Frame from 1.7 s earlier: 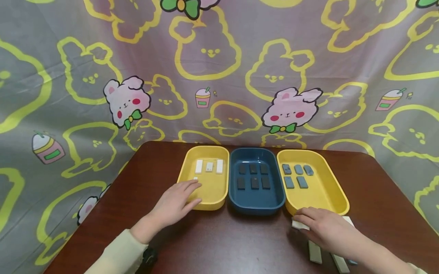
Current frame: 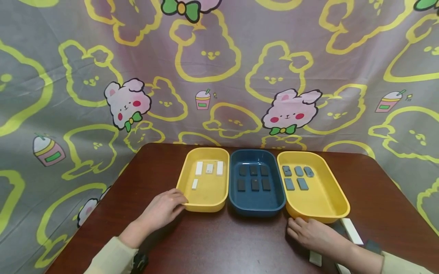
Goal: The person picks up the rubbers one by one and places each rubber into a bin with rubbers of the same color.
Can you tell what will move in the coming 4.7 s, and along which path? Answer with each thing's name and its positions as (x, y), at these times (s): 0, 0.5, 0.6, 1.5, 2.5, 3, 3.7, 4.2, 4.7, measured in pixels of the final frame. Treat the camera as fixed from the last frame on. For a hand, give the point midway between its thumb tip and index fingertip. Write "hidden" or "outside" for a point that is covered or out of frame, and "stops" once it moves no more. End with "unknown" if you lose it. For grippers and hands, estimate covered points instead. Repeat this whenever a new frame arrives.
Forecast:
white rectangular rubber: hidden hidden hidden (242, 182) (203, 173) (208, 185) stops
right hand: (297, 230) (287, 230) (286, 229) (240, 181) (203, 172) (206, 179) (210, 183) (207, 180) (210, 165)

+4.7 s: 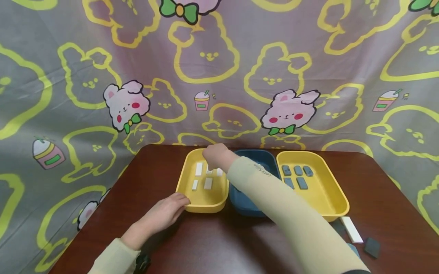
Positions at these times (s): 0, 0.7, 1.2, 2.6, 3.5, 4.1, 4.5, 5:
long thick white rubber: (351, 229) (351, 229) (351, 229) (351, 229) (352, 229) (380, 207) (363, 171) (289, 161)
right hand: (210, 166) (264, 145) (325, 167) (347, 233) (348, 232) (383, 211) (362, 176) (289, 165)

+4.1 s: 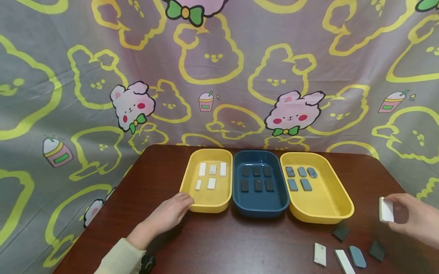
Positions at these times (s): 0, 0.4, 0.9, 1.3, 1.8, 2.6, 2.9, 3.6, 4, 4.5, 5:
long thick white rubber: (386, 210) (369, 173) (293, 162) (256, 169) (227, 171) (222, 186) stops
right hand: (389, 214) (367, 178) (292, 167) (254, 173) (224, 172) (220, 184) (218, 185) (226, 169) (245, 169) (293, 166) (343, 191)

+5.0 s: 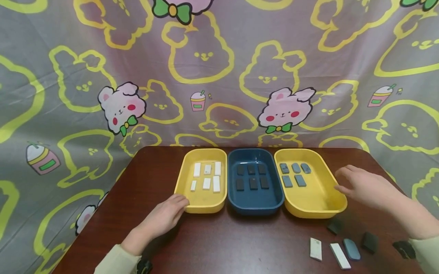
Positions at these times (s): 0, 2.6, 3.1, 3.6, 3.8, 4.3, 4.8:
black rectangular rubber: (370, 243) hidden (338, 178) (270, 180) (252, 186) (241, 197) (240, 198)
left hand: (187, 209) (187, 209) (192, 204) (216, 201) (225, 200) (232, 202) (233, 202)

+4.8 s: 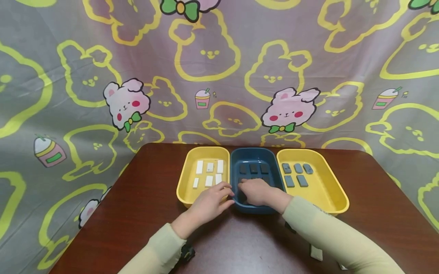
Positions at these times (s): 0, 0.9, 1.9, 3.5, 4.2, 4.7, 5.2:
black rectangular rubber: (336, 226) (336, 226) (336, 225) hidden (303, 173) (267, 183) (258, 195)
right hand: (241, 198) (323, 185) (335, 226) unknown

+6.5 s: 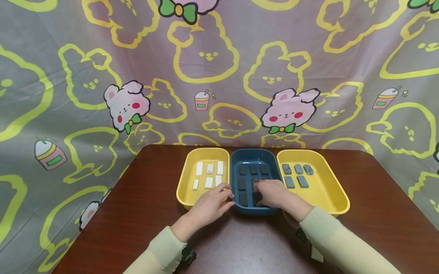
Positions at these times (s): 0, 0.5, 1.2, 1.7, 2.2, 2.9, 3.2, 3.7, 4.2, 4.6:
white rubber with a small mark: (317, 253) (317, 253) (317, 253) (317, 253) (317, 253) (316, 248) (317, 248) (314, 241) (299, 227) (276, 203)
right hand: (256, 200) (267, 189) (319, 198) (330, 226) (314, 249) (313, 253) (314, 253) (311, 246) (295, 232) (274, 208)

